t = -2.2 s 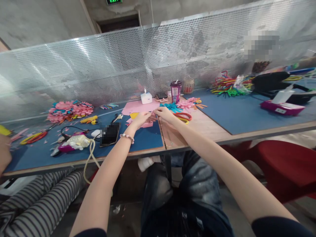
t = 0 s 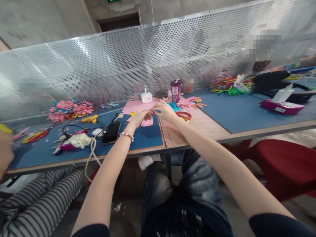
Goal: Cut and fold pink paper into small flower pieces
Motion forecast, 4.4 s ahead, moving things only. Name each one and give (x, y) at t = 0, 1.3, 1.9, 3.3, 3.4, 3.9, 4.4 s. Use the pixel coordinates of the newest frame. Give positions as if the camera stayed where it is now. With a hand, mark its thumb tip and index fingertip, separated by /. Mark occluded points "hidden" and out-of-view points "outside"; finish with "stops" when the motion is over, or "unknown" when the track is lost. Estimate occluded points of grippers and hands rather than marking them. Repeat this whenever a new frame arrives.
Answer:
left hand: (150, 111)/(153, 114) (150, 114)/(152, 117) (150, 112)/(149, 115) (154, 118)/(153, 120) stops
right hand: (153, 112)/(151, 112) (153, 113)/(153, 115) (153, 115)/(151, 114) (154, 113)/(157, 116) (154, 113)/(156, 116) (153, 110)/(159, 116) (152, 113)/(158, 118)

